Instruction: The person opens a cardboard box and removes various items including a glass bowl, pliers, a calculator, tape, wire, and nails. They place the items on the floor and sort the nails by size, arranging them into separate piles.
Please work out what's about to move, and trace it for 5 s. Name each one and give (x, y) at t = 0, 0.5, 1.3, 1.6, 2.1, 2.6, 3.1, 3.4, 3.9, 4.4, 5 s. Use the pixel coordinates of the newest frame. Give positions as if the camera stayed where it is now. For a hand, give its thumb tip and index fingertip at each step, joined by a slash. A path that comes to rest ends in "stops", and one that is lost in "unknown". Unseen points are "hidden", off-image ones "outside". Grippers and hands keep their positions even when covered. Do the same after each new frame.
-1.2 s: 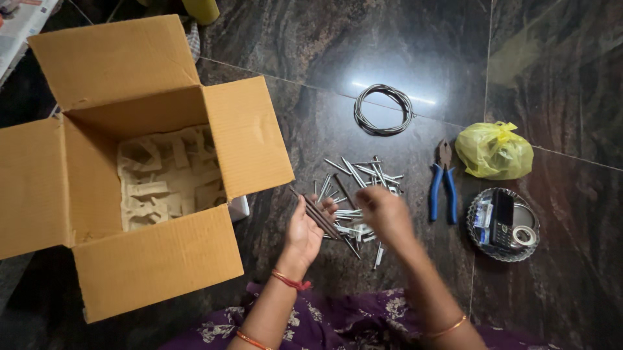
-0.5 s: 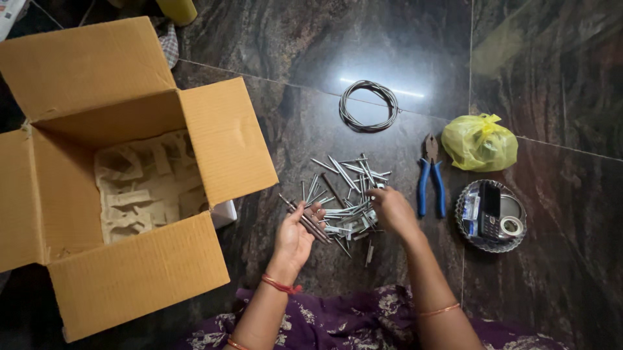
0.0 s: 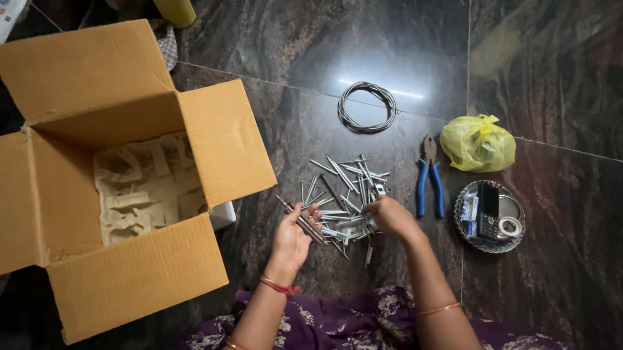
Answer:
thin rusty nail: hidden hidden (382, 191) (361, 195) (313, 219) hidden hidden hidden hidden hidden hidden
thick rusty nail: (332, 192) (332, 192) (332, 192) (332, 192) (332, 192) (332, 192) (332, 192) (332, 192) (332, 192) (329, 190) (302, 214)
small square metal bracket: (372, 223) (389, 219) stops
left hand: (297, 207)/(302, 205) (303, 207)/(309, 206) (313, 215)/(312, 206) (311, 215)/(312, 206) (299, 208)/(311, 204) (296, 206)/(313, 202) (282, 205)/(291, 206) (289, 204)/(297, 204) (292, 205)/(301, 204) (295, 205)/(304, 204) (274, 200)/(300, 201)
right hand: (378, 214)/(364, 211) (386, 205)/(390, 203) (384, 196)/(386, 199) (368, 201)/(364, 195) (322, 226)/(317, 213) (318, 226)/(315, 217) (359, 198)/(355, 189) (349, 212)/(343, 206) (340, 209)/(341, 201) (337, 205)/(343, 206) (316, 226)/(318, 227)

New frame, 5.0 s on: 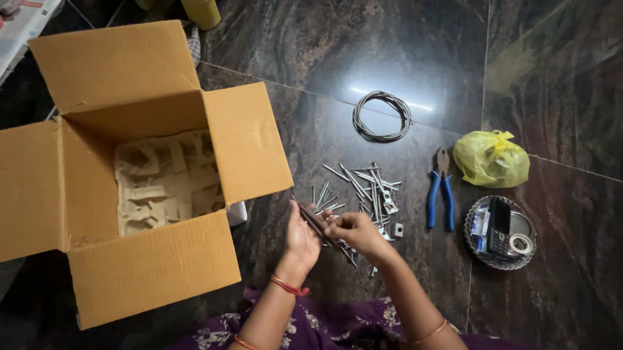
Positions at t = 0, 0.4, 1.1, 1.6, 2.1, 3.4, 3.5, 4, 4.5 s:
bunch of long rusty nails: (314, 225) (311, 224) (313, 229) (306, 228) (302, 224) stops
pile of silver nails and brackets: (358, 204) (358, 204) (358, 204) (358, 204) (354, 207) (369, 222) (368, 224) (371, 222) (366, 223)
left hand: (289, 203)/(314, 206) (285, 202)/(307, 206) (284, 204)/(311, 208) (278, 205)/(299, 209) (272, 204)/(294, 208) (275, 202)/(289, 206) stops
right hand: (329, 232)/(331, 233) (327, 232)/(335, 235) (351, 212)/(355, 213) (375, 213)/(375, 208) (345, 173)/(359, 154) (326, 230)/(322, 206) (335, 233)/(331, 207) (330, 246)/(325, 223) (336, 267)/(328, 222)

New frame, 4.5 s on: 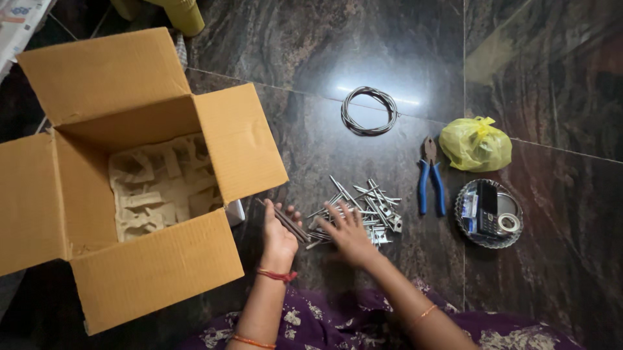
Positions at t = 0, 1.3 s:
bunch of long rusty nails: (289, 224) (366, 203)
left hand: (265, 202)/(279, 206) (329, 248)/(325, 246)
right hand: (329, 261)/(317, 218) (356, 200)/(363, 207)

